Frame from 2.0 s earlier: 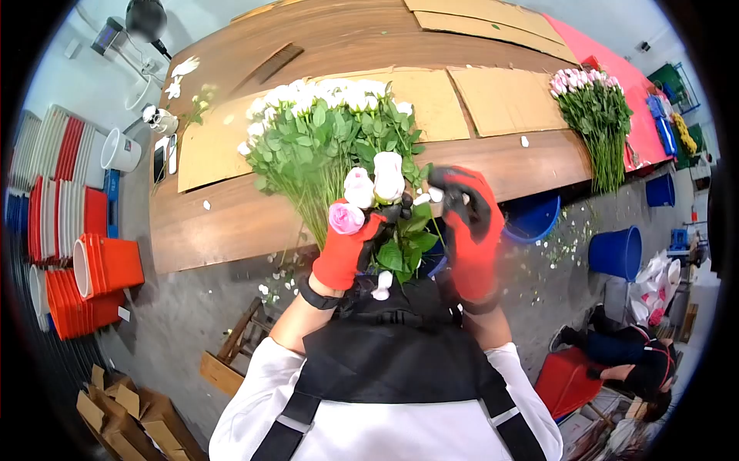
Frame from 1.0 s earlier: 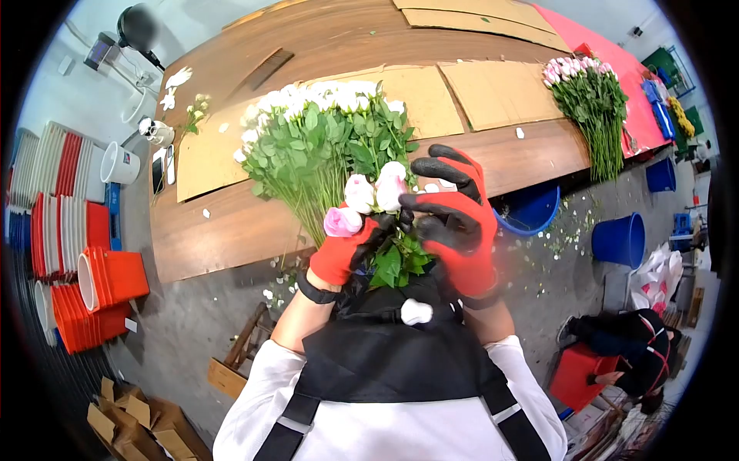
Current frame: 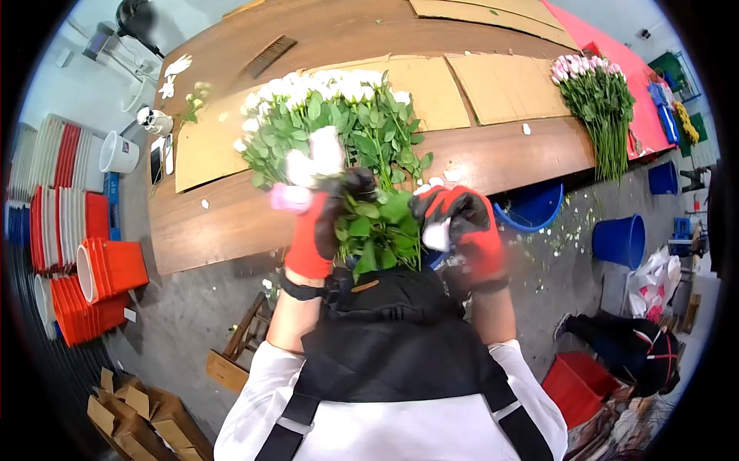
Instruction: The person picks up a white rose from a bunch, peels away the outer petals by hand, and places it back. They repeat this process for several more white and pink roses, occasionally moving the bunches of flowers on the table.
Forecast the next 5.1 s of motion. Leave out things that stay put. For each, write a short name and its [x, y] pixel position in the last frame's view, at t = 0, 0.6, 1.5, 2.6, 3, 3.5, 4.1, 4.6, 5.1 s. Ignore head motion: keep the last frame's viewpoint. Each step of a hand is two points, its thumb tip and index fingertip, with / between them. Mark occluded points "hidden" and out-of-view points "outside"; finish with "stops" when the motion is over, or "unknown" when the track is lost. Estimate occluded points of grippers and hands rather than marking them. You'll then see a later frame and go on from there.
small bunch of pink and white roses: [341, 196] [319, 193] [327, 173] [364, 200] [362, 202] [377, 201] [377, 200] [360, 185] [374, 195]
pale pink rose: hidden [407, 144] [335, 150] [394, 185] [392, 191] [401, 185] [400, 188] [372, 159] [401, 181]
left hand: [339, 186]/[354, 179] [309, 178]/[323, 180] [336, 176]/[334, 155] [387, 217]/[364, 178] [388, 213]/[368, 172] [383, 206]/[382, 174] [384, 212]/[390, 179] [359, 183]/[371, 164] [387, 205]/[378, 172]
right hand: [444, 221]/[437, 206] [426, 176]/[434, 166] [418, 234]/[424, 200] [420, 211]/[438, 180] [397, 232]/[419, 222] [427, 199]/[428, 164] [434, 187]/[431, 170] [462, 210]/[444, 208] [419, 193]/[427, 177]

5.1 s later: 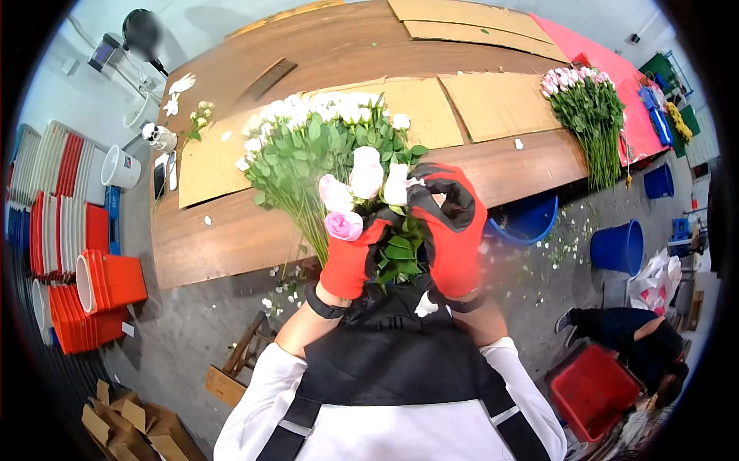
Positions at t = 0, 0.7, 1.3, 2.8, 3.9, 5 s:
small bunch of pink and white roses: [372, 207] [337, 191] [380, 172] [465, 145] stops
pale pink rose: [396, 194] [328, 162] hidden hidden hidden hidden
white rose: hidden hidden hidden [357, 182] [363, 198] [395, 216]
left hand: [384, 216]/[375, 186] [308, 188]/[336, 166] [346, 154]/[347, 142] [359, 186]/[362, 175] [363, 211]/[362, 194] [383, 232]/[385, 214]
right hand: [412, 201]/[419, 187] [409, 237]/[402, 171] [442, 249]/[442, 231] [435, 239]/[435, 224] [434, 242]/[434, 214] [414, 214]/[418, 190]

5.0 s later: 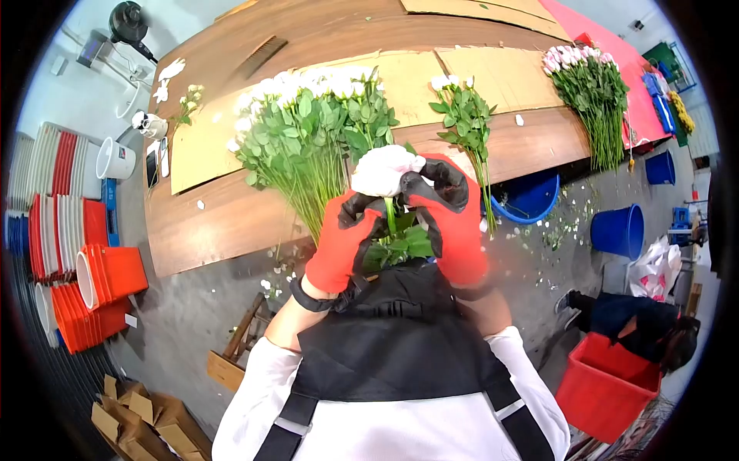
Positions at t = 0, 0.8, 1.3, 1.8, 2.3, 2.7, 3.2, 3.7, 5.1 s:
white rose: [386, 194] [386, 200] [356, 180] [382, 186] [372, 177] [376, 174] [364, 175] [370, 178] [381, 214]
left hand: [373, 211]/[376, 191] [381, 213]/[381, 192] [356, 200]/[346, 176] [373, 208]/[355, 193] [378, 193]/[367, 181] [369, 192]/[355, 184] [362, 195]/[358, 173] [370, 199]/[366, 178] [363, 230]/[362, 193]
right hand: [406, 191]/[411, 165] [403, 204]/[414, 174] [420, 198]/[419, 173] [373, 212]/[395, 169] [412, 173]/[409, 160] [385, 198]/[400, 161] [401, 182]/[405, 146] [409, 174]/[416, 146] [401, 191]/[389, 177]

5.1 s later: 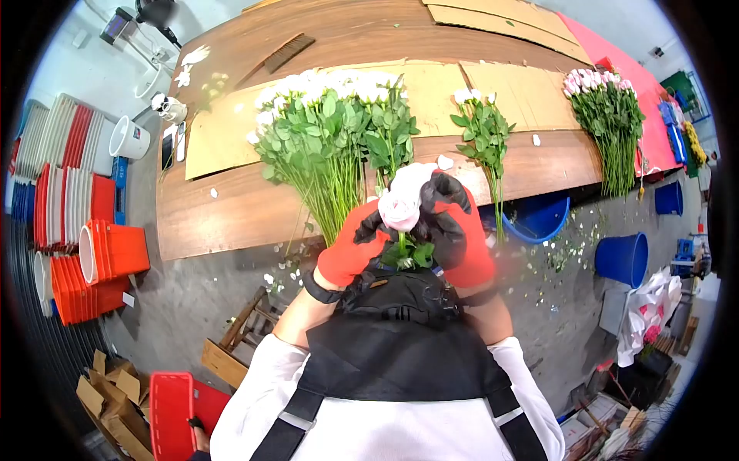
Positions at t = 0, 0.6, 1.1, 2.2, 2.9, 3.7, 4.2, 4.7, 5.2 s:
white rose: [402, 221] [359, 179] [487, 128] hidden hidden hidden hidden hidden hidden
white rose: hidden hidden hidden [390, 140] [340, 170] [418, 213] [397, 197] [412, 201] [419, 204]
left hand: [383, 236]/[385, 199] [321, 162]/[338, 147] [348, 190]/[355, 178] [306, 187]/[308, 171] [338, 180]/[340, 163] [408, 228]/[405, 199] [398, 210]/[393, 190] [410, 215]/[399, 195] [415, 215]/[409, 200]
right hand: [426, 202]/[415, 186] [416, 250]/[416, 216] [499, 189]/[501, 177] [424, 209]/[425, 192] [429, 253]/[426, 236] [432, 215]/[443, 194] [467, 216]/[456, 203] [425, 211]/[438, 192] [450, 217]/[454, 184]

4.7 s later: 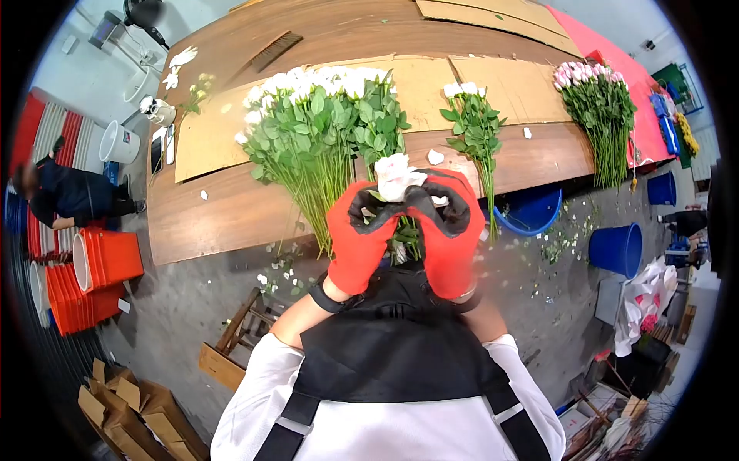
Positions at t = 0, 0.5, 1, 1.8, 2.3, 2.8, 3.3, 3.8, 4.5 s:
white rose: [396, 194] [403, 196] [405, 199] [410, 199] [392, 193] [402, 192] stops
left hand: [395, 208]/[383, 188] [400, 208]/[394, 193] [403, 222]/[400, 194] [404, 223]/[409, 205] [391, 204]/[384, 183] [398, 210]/[386, 190] [394, 206]/[393, 187] [397, 207]/[396, 189] [395, 214]/[386, 189]
right hand: [410, 204]/[422, 184] [436, 209]/[439, 175] [423, 201]/[427, 173] [450, 184]/[436, 179] [477, 224]/[465, 200] [413, 204]/[425, 183] [437, 202]/[440, 173] [448, 181]/[439, 173] [420, 200]/[425, 182]

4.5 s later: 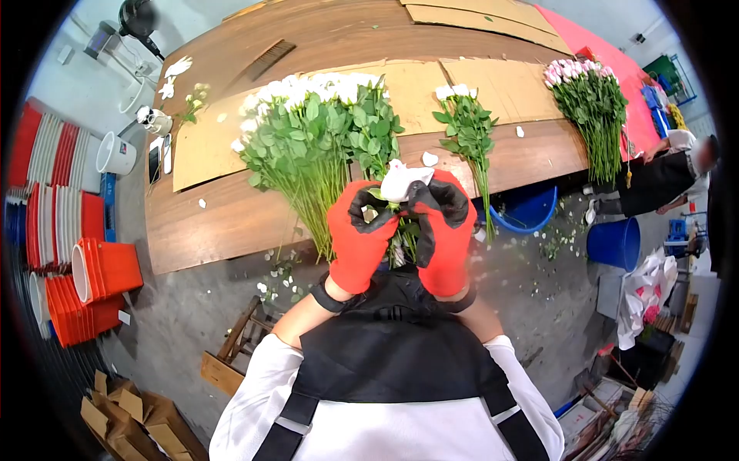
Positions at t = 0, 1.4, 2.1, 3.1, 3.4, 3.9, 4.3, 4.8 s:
white rose: [400, 198] [399, 194] [351, 186] [461, 125] hidden hidden hidden hidden
white rose: hidden hidden hidden hidden [436, 138] [353, 152] [374, 178] [386, 194]
left hand: [392, 212]/[382, 189] [400, 204]/[385, 191] [344, 162]/[336, 146] [349, 202]/[347, 192] [345, 193]/[347, 184] [342, 147]/[349, 141] [369, 196]/[364, 172] [383, 215]/[384, 192]
right hand: [416, 197]/[420, 180] [405, 197]/[420, 176] [427, 245]/[430, 208] [408, 199]/[415, 189] [445, 182]/[445, 176] [443, 249]/[439, 233] [437, 211]/[435, 179] [409, 194]/[409, 176]

